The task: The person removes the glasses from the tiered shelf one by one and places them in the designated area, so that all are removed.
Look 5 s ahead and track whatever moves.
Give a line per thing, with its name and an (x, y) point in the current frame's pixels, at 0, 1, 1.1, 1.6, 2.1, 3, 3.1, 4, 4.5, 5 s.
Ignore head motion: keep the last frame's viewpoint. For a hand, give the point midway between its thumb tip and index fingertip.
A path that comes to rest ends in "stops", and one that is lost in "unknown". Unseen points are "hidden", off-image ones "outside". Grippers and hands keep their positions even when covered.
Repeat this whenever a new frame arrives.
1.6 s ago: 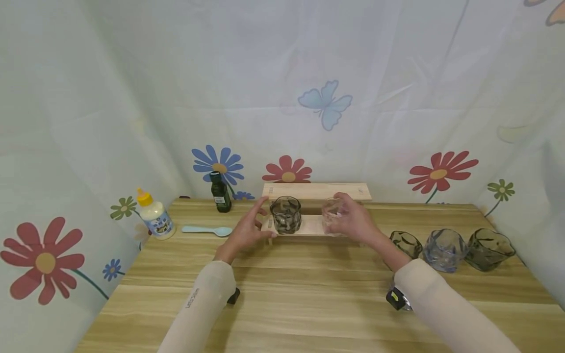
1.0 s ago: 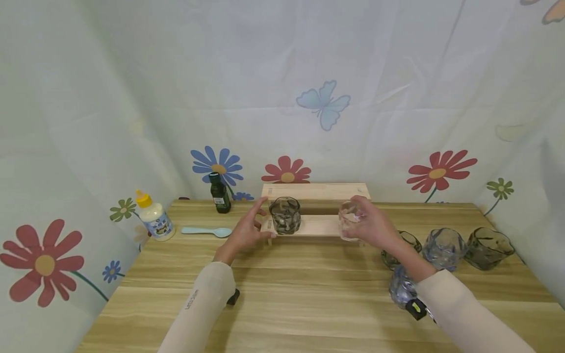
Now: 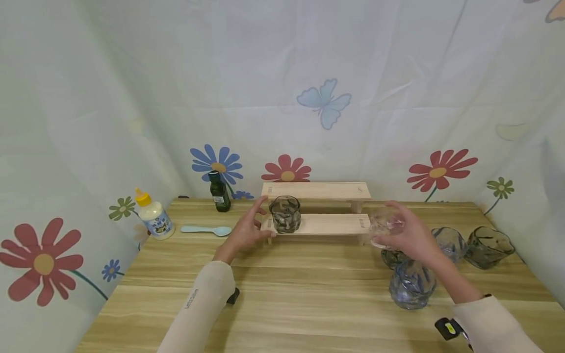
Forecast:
pink faceted glass: (385, 227) (421, 238) (425, 239) (443, 250) (461, 265) (459, 282) stops
right hand: (370, 219) (404, 231) (408, 233) (425, 243) (443, 253) (443, 271) (443, 272) (442, 270) (445, 267) (443, 249)

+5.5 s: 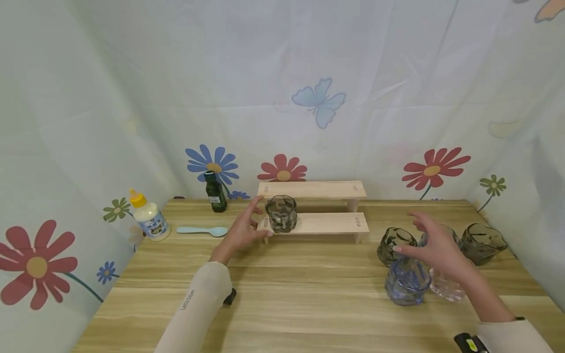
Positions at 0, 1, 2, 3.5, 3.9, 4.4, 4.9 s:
right hand: (391, 227) (312, 217) (287, 213) (273, 209) stops

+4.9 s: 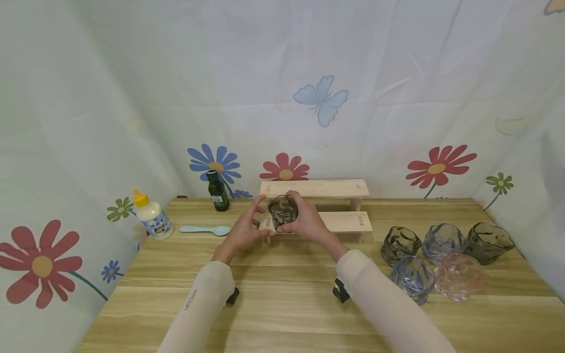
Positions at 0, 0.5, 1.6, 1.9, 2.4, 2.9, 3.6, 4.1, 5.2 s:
dark smoky faceted glass: (283, 212) (289, 211) (347, 211) (362, 213) (381, 216) (402, 218) (431, 225) (453, 229) (512, 243)
right hand: (277, 210) (282, 209) (338, 207) (352, 209) (371, 210) (390, 212) (416, 217) (440, 220) (505, 233)

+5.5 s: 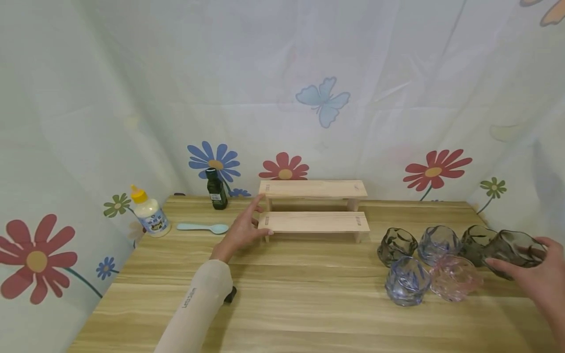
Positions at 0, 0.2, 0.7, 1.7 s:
dark smoky faceted glass: (515, 254) (517, 260) (511, 273) (501, 276)
right hand: (507, 243) (509, 251) (506, 265) (493, 270)

